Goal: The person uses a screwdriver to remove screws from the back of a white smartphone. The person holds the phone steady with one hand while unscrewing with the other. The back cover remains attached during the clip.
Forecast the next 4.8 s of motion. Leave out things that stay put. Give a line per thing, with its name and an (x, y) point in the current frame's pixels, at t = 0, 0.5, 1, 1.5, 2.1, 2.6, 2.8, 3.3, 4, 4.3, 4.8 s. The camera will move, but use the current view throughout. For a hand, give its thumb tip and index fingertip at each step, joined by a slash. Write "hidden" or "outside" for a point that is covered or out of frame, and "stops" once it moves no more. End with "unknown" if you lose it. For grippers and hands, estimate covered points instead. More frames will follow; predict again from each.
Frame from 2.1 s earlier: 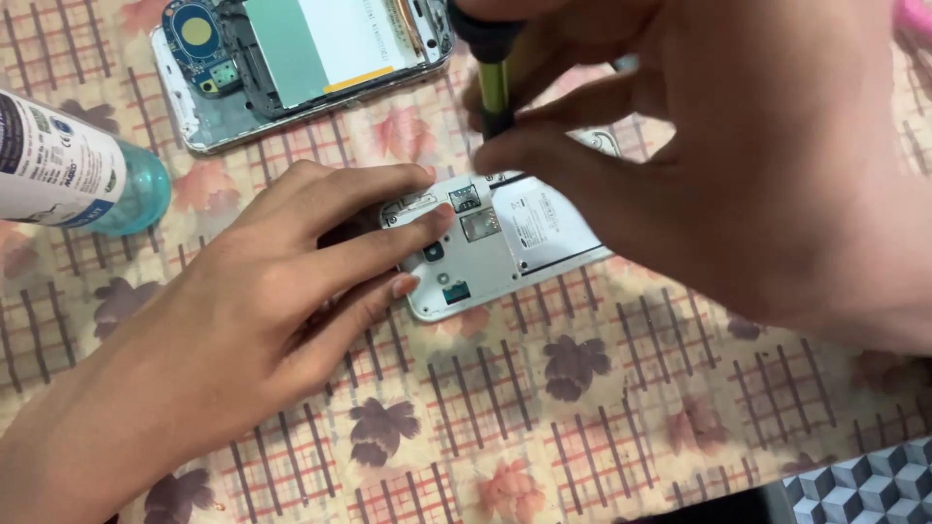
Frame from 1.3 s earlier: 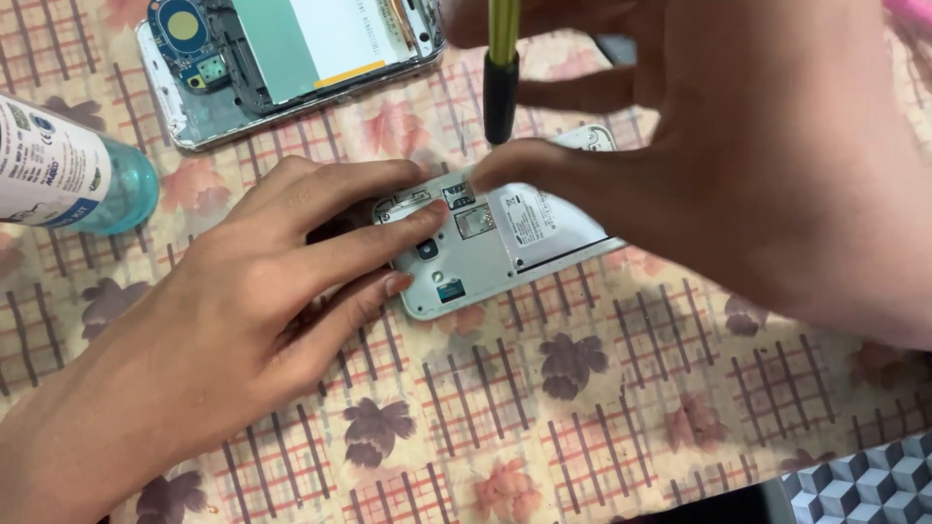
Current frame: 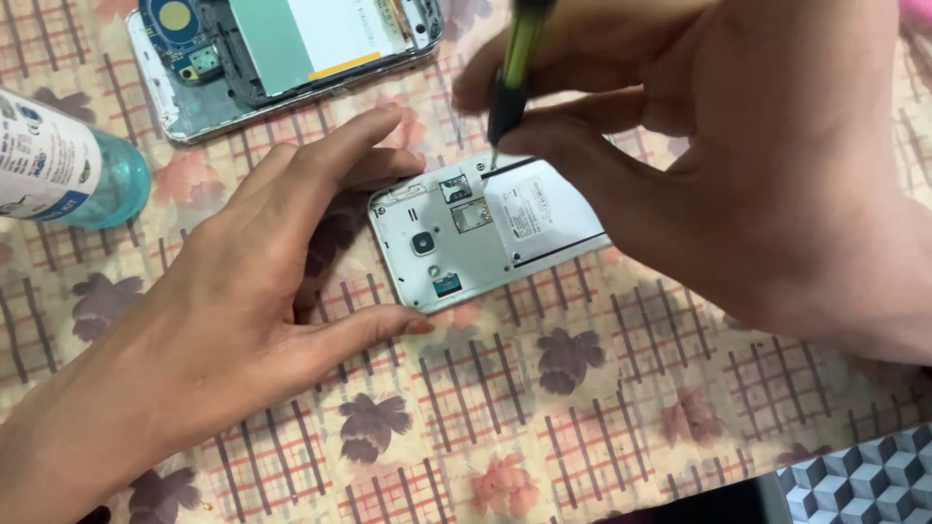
green and black precision screwdriver: (511, 84) (504, 66) (394, 88) (395, 85) (265, 111) (271, 99) (277, 79) (326, 63) (350, 69) (357, 72) (399, 30)
left hand: (413, 339)/(395, 110) (425, 317)/(373, 82) (394, 296)/(274, 54) (402, 303)/(294, 59) (387, 283)/(244, 41) (402, 260)/(255, 38) (404, 270)/(230, 6) (397, 281)/(255, 33) (405, 286)/(275, 44) stops
right hand: (525, 167)/(521, 27) (518, 149)/(543, 93) (426, 165)/(426, 63) (440, 169)/(440, 61) (322, 164)/(283, 78) (318, 165)/(276, 31) (360, 161)/(313, 59) (377, 128)/(346, 56) (412, 144)/(384, 57) (442, 159)/(423, 72) (380, 29)/(388, 21)

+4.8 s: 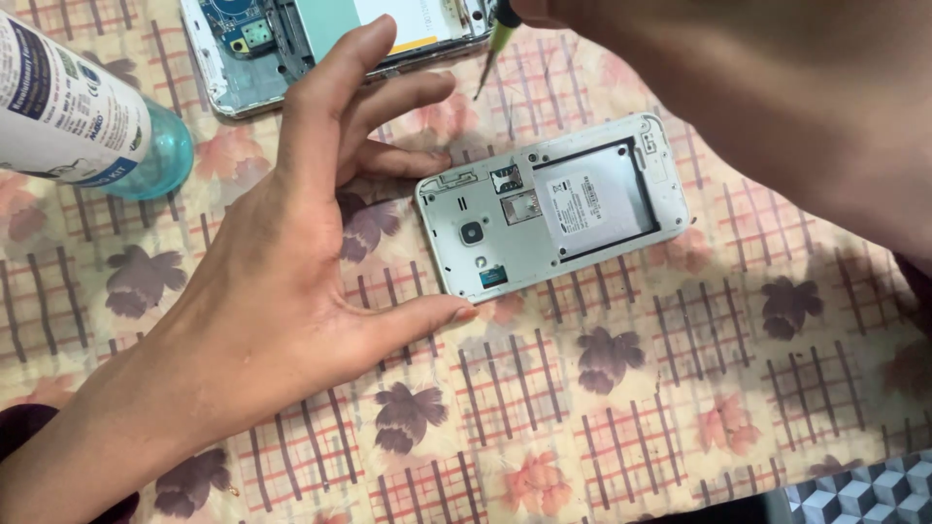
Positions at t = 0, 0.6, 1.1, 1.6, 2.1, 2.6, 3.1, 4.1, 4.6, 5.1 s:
green and black precision screwdriver: (505, 20) (496, 27) (626, 37) (792, 75) (794, 76) (842, 114) (822, 129) (849, 101) (878, 74) (867, 75)
left hand: (465, 308)/(386, 27) (452, 251)/(440, 133) (414, 231)/(409, 203) (415, 203)/(416, 189) (473, 312)/(444, 140) (500, 304)/(463, 97) (503, 297)/(477, 97) (509, 295)/(479, 87) (505, 294)/(470, 74) (507, 289)/(461, 65)
right hand: (492, 16)/(488, 9) (482, 66)/(473, 72) (629, 115)/(614, 77) (796, 139)/(771, 116) (747, 130)/(712, 105) (773, 158)/(741, 129) (785, 173)/(756, 137) (755, 124)/(764, 85) (801, 125)/(833, 8) (794, 145)/(783, 71)

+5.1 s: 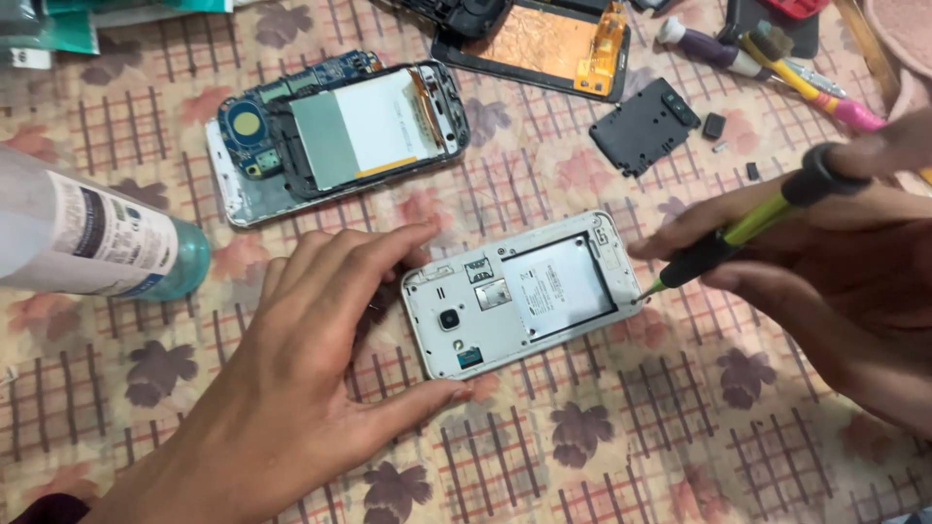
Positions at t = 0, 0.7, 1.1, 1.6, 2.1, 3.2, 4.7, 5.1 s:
green and black precision screwdriver: (737, 234) (746, 231) (754, 217) (749, 216) (757, 212) (700, 334) (417, 250) (524, 175)
left hand: (464, 412)/(422, 231) (458, 411)/(420, 234) (464, 417)/(422, 236) (468, 417)/(427, 238) (460, 413)/(422, 233) (460, 423)/(422, 238) (444, 451)/(322, 219) (451, 443)/(384, 303)
right hand: (697, 280)/(674, 230) (699, 266)/(674, 242) (714, 258)/(694, 227) (714, 255)/(691, 221) (719, 252)/(698, 212) (677, 361)/(652, 306) (382, 298)/(364, 255) (514, 142)/(484, 146)

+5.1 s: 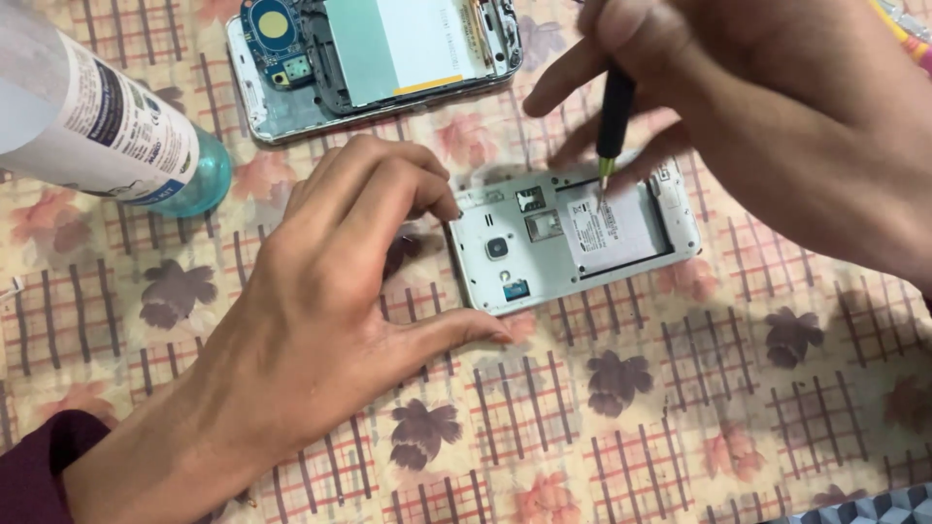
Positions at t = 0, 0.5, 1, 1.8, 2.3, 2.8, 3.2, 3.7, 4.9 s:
green and black precision screwdriver: (620, 76) (628, 44) (587, 40) (534, 62) (530, 70) (433, 141) (441, 120) (449, 116) (483, 87)
left hand: (511, 356)/(450, 212) (519, 343)/(455, 203) (521, 350)/(453, 207) (519, 360)/(451, 194) (508, 356)/(451, 197) (509, 354)/(453, 202) (510, 353)/(465, 202) (515, 345)/(475, 196) (515, 347)/(476, 185)
right hand: (623, 29)/(574, 45) (617, 105)/(594, 64) (567, 104)/(551, 29) (551, 143)/(640, 22) (545, 155)/(602, 36) (460, 202)/(431, 74) (461, 189)/(441, 60) (499, 186)/(526, 63) (477, 159)/outside

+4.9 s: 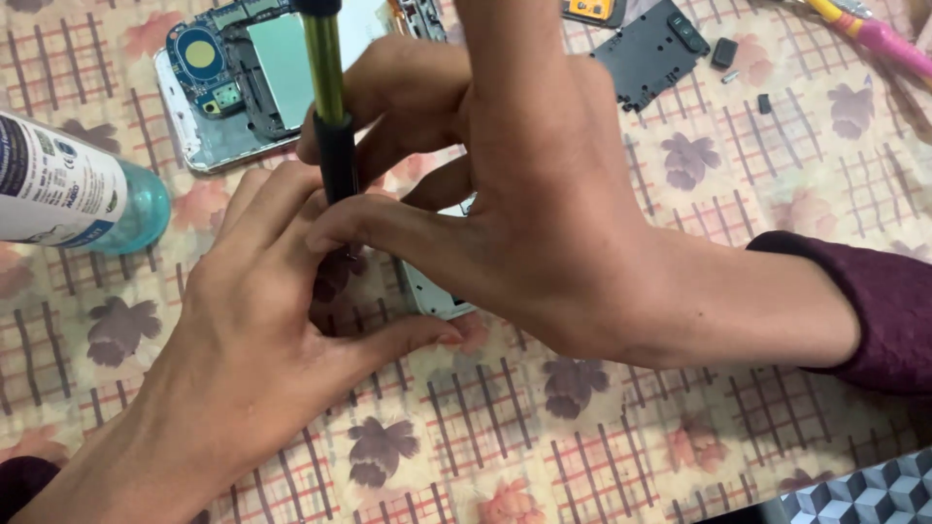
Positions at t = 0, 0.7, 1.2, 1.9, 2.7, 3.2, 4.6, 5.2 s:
green and black precision screwdriver: (332, 119) (330, 183) (474, 82) (757, 106) (766, 103) (767, 104) (828, 124) (906, 117)
left hand: (446, 358)/(392, 202) (452, 357)/(389, 186) (440, 363)/(371, 204) (459, 336)/(397, 193) (455, 331)/(399, 195) (455, 335)/(402, 197) (660, 350)/(668, 245) (695, 361)/(674, 230)
right hand: (359, 184)/(390, 5) (384, 224)/(446, 115) (433, 169)/(431, 100) (724, 170)/(722, 120) (720, 167)/(724, 125) (727, 160)/(734, 118) (751, 180)/(762, 139) (820, 196)/(790, 177)

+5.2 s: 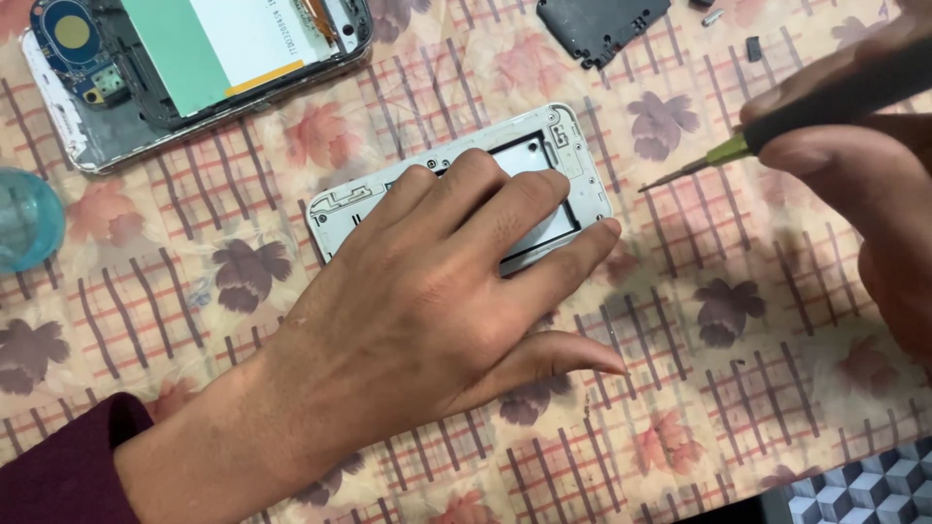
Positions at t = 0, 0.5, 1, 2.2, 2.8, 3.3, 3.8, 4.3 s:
green and black precision screwdriver: (881, 82) (851, 113) (764, 124) (767, 75) (766, 75) (778, 70) (798, 73) (808, 98)
left hand: (613, 393)/(595, 237) (588, 321)/(585, 241) (543, 263)/(529, 213) (533, 256)/(519, 211) (527, 248)/(537, 204) (515, 239)/(560, 191) (511, 234)/(576, 193) (540, 252)/(586, 201)
right hand: (776, 183)/(750, 156) (713, 193)/(709, 171) (701, 192)/(687, 162) (728, 147)/(719, 84) (715, 142)/(715, 86) (713, 139)/(721, 81) (715, 154)/(704, 125) (721, 167)/(701, 152)

